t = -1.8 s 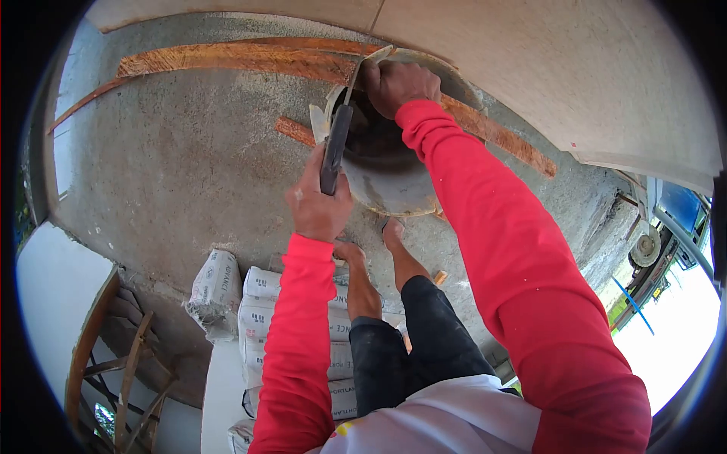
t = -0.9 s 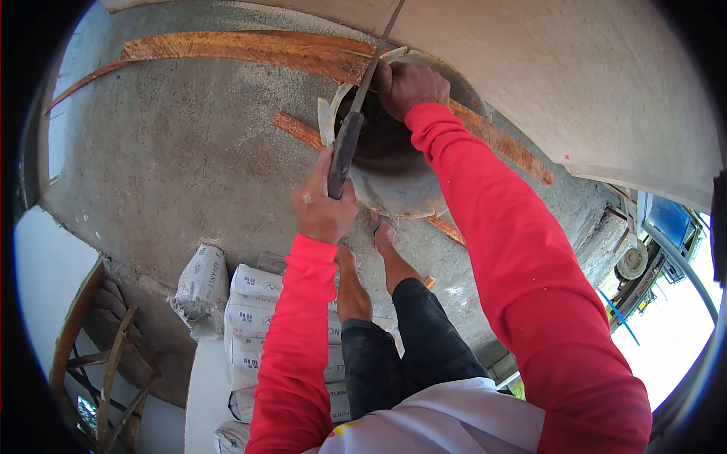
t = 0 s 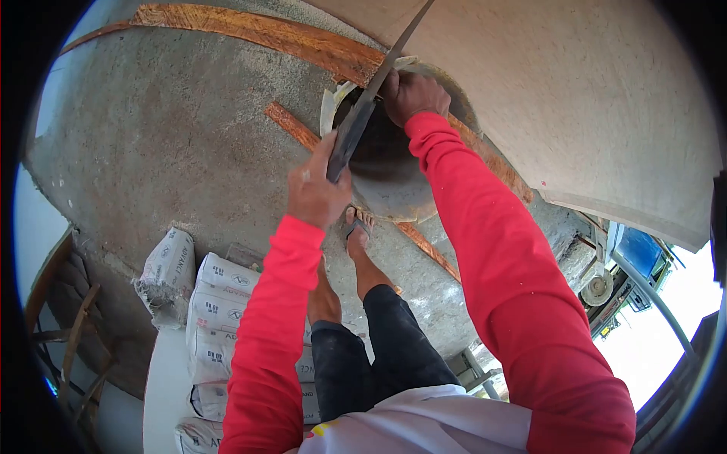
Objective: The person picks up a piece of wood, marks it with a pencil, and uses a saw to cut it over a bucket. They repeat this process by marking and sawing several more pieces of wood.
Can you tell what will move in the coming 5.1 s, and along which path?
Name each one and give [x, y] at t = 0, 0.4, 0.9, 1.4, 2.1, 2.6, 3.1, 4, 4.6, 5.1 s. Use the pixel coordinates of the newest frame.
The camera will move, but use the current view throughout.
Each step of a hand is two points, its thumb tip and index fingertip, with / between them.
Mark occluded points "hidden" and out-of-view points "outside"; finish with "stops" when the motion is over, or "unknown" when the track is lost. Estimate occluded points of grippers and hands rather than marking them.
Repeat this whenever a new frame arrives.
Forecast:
hand saw with black handle: [370, 93] [367, 98] [365, 101] [371, 93] [355, 172] [346, 193] [354, 185] [371, 149] [368, 158] [353, 189]
shorter wooden plank: [346, 59] [350, 60] [360, 64] [355, 60] [369, 70] [372, 73] [371, 72] [374, 72] [383, 70] [385, 71]
left hand: [333, 176]/[326, 148] [331, 184]/[321, 155] [326, 188]/[321, 155] [335, 176]/[326, 145] [335, 247]/[322, 222] [324, 272]/[315, 246] [337, 259]/[326, 234] [338, 232]/[331, 205] [344, 225]/[334, 193] [330, 258]/[320, 227]
right hand: [390, 67]/[400, 89] [390, 69]/[398, 88] [392, 69]/[401, 89] [394, 68]/[400, 88] [416, 83]/[416, 98] [413, 82]/[415, 98] [413, 82]/[414, 94] [413, 83]/[415, 96] [409, 76]/[417, 86] [410, 79]/[419, 87]

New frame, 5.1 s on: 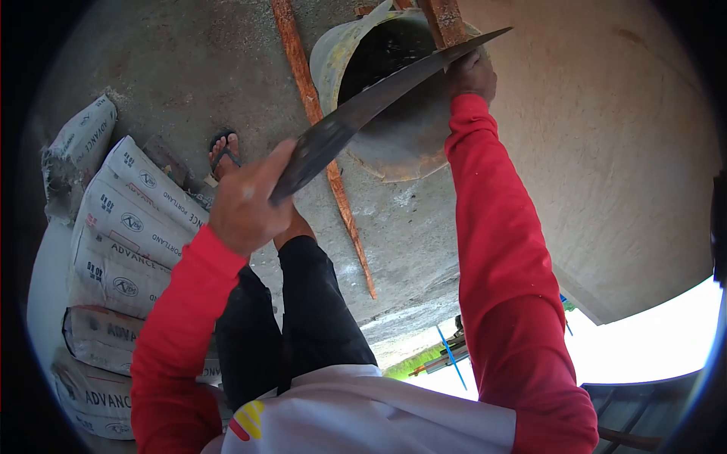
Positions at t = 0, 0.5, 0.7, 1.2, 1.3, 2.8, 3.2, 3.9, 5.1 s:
hand saw with black handle: [369, 104] [369, 111] [465, 58] [439, 71] [377, 107] [399, 90] [403, 86] [313, 109] [424, 40]
shorter wooden plank: [446, 25] [435, 20] [434, 17] [426, 13] [425, 10] [433, 15] [430, 16] [424, 6] [416, 1]
left hand: [292, 175]/[304, 129] [278, 201]/[283, 160] [372, 112]/[385, 79] [347, 145]/[359, 105] [308, 183]/[317, 141] [313, 176]/[323, 130] [324, 159]/[335, 118] [236, 225]/[232, 182] [317, 116]/[327, 73]

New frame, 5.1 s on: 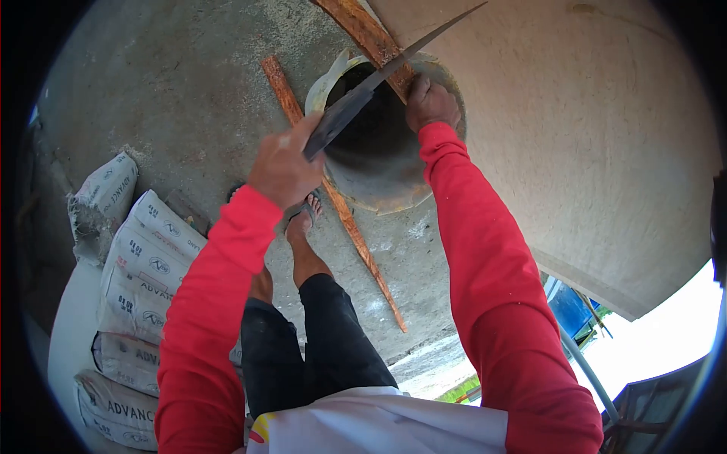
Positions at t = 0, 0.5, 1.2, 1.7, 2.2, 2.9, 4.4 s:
hand saw with black handle: [375, 82] [394, 70] [119, 199] [100, 156] [126, 151] [118, 127] [341, 231]
shorter wooden plank: [375, 43] [365, 37] [346, 51] [414, 97] stops
long wooden plank: [349, 45] [349, 45] [349, 45] [349, 45] outside outside [322, 81]
left hand: [299, 165]/[300, 129] [326, 136]/[330, 101] [118, 273]/[116, 269] [81, 230]/[80, 231] [110, 213]/[109, 212] [94, 194]/[94, 204] [285, 385]/[273, 356]
right hand: [422, 74]/[421, 86] [420, 76]/[416, 91] [421, 79]/[419, 94] [439, 34]/[447, 37] [359, 32]/[374, 20] outside [483, 242]/[471, 239]

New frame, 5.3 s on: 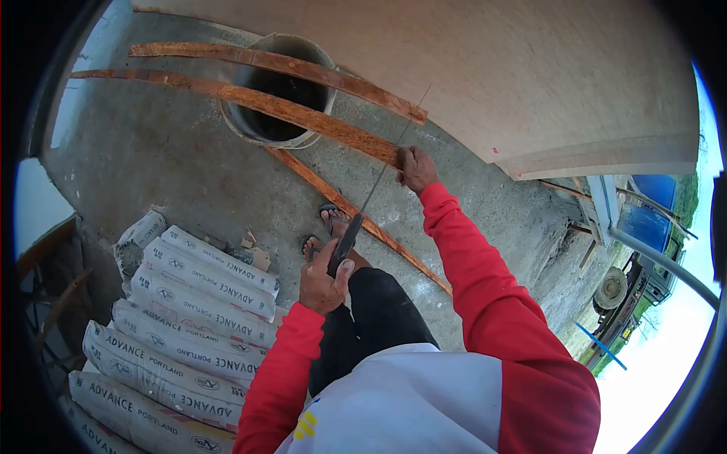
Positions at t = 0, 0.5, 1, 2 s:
hand saw with black handle: [370, 195] [360, 217] [352, 230] [366, 200]
long wooden plank: [256, 100] [259, 105] [272, 110] [282, 113]
left hand: [350, 260]/[338, 240] [338, 279]/[332, 262] [335, 289]/[327, 272] [347, 263]/[336, 246]
right hand: [403, 148]/[399, 157] [402, 149]/[407, 152] [401, 151]/[406, 152] [412, 136]/[405, 152]

